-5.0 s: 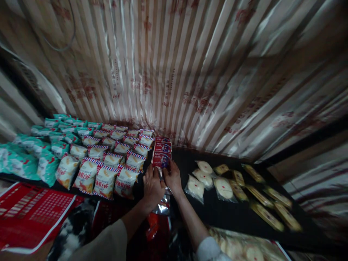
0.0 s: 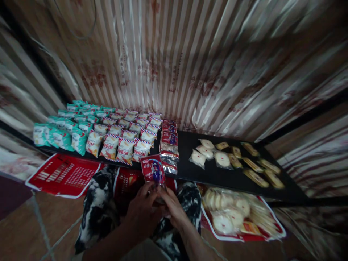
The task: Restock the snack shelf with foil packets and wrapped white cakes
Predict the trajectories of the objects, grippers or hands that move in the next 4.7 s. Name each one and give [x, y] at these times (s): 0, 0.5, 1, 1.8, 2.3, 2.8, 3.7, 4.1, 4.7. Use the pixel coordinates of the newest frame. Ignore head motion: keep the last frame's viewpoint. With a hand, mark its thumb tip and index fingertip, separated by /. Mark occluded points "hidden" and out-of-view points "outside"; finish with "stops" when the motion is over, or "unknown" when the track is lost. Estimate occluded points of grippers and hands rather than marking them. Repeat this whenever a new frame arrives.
red and silver foil packet: [154, 176] [172, 175] [177, 155] [170, 147] [169, 147] [170, 147] [169, 148] [169, 151] [172, 145]
left hand: [159, 206]/[161, 193] [166, 193]/[167, 180] [171, 165]/[172, 156] [167, 159]/[166, 151] [167, 160]/[166, 150] [166, 159]/[166, 150] [153, 177]/[159, 174] [156, 175]/[161, 172] [174, 177]/[173, 162]
right hand: [159, 186]/[154, 186] [177, 176]/[174, 178] unknown

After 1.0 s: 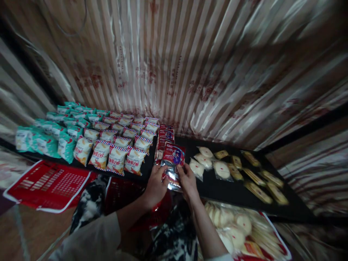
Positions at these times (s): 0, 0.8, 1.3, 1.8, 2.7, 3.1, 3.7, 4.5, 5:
red and silver foil packet: [172, 166] [165, 157] [164, 157] [165, 157] [165, 157] [164, 161] [167, 154] stops
left hand: [165, 178]/[167, 167] [161, 170]/[161, 160] [161, 171]/[161, 160] [161, 170]/[161, 159] [146, 192]/[152, 187] [148, 190]/[154, 186] [168, 191]/[169, 174] [164, 170]/[168, 163] [158, 171]/[164, 170]

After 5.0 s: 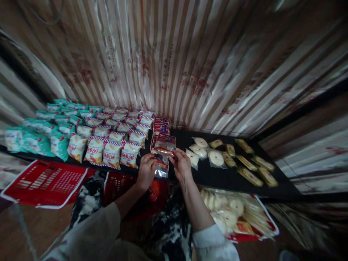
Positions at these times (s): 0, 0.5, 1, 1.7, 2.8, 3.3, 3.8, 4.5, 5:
red and silver foil packet: [161, 166] [159, 173] [159, 174] stops
red and silver foil packet: hidden hidden hidden hidden hidden hidden [135, 190] [137, 187] [170, 174]
left hand: [154, 162]/[159, 161] [151, 177]/[156, 175] [151, 178]/[157, 176] [149, 179]/[154, 174] unknown
right hand: [174, 150]/[176, 150] [167, 153]/[169, 153] [170, 157]/[169, 153] [173, 160]/[172, 155] [137, 194]/[131, 187] [137, 195]/[131, 186] [135, 196]/[130, 199] [143, 196]/[142, 201] [176, 181]/[176, 171]

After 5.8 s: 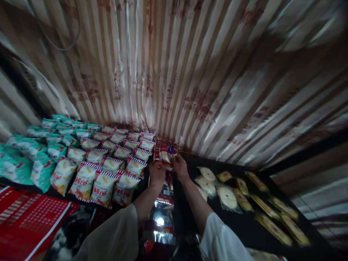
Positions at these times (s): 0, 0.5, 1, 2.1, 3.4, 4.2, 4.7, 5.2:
red and silver foil packet: hidden hidden hidden hidden [121, 237] outside [154, 238] [174, 174]
left hand: [160, 168]/[164, 163] [160, 166]/[163, 160] [160, 166]/[162, 159] outside [111, 245]/[115, 244] outside/[111, 253] [145, 242]/[144, 242] [161, 190]/[160, 175]
right hand: [173, 156]/[172, 154] [169, 152]/[173, 147] [166, 152]/[167, 149] outside/[120, 257] [124, 246]/[116, 243] [126, 260]/[127, 253] [163, 245]/[170, 214] [176, 175]/[183, 165]

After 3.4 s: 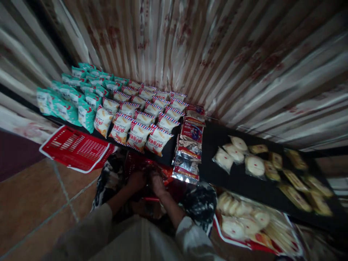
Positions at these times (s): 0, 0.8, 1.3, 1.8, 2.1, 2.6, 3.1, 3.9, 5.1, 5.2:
red and silver foil packet: [151, 174] [156, 184] [192, 175] [210, 135] [203, 123] [195, 122] [197, 121] [193, 122] stops
left hand: [144, 177]/[146, 177] [149, 189]/[150, 181] [187, 180]/[183, 180] [194, 148]/[194, 136] [193, 137]/[195, 127] [193, 136]/[190, 126] [195, 136]/[191, 126] [189, 141]/[183, 128] [185, 154]/[192, 148] [179, 160]/[187, 156]
right hand: [153, 179]/[146, 176] [169, 187]/[167, 183] [201, 185]/[204, 167] [216, 137]/[223, 130] [209, 125]/[218, 118] [204, 123]/[207, 116] [205, 124]/[208, 117] [196, 122]/[200, 115] [200, 140]/[197, 132] [194, 151]/[190, 142]

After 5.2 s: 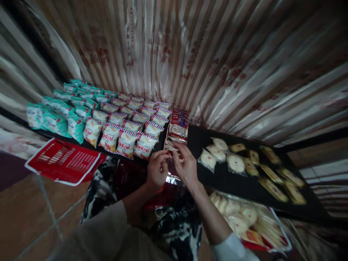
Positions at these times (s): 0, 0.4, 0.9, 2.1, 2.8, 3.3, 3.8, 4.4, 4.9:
red and silver foil packet: hidden hidden [147, 181] [142, 198] [185, 175] [188, 143] [181, 139] [179, 138] [178, 136]
left hand: [163, 162]/[171, 158] [137, 190]/[141, 188] [140, 189]/[142, 183] [137, 180]/[141, 180] [170, 175]/[172, 166] [178, 147]/[174, 134] [173, 140]/[173, 133] [172, 143]/[172, 136] [173, 144]/[173, 136]
right hand: [175, 152]/[172, 144] [143, 193]/[137, 188] [147, 185]/[143, 180] [142, 200]/[143, 198] [185, 174]/[184, 167] [193, 144]/[201, 133] [185, 137]/[188, 129] [183, 140]/[186, 131] [184, 139]/[186, 132]

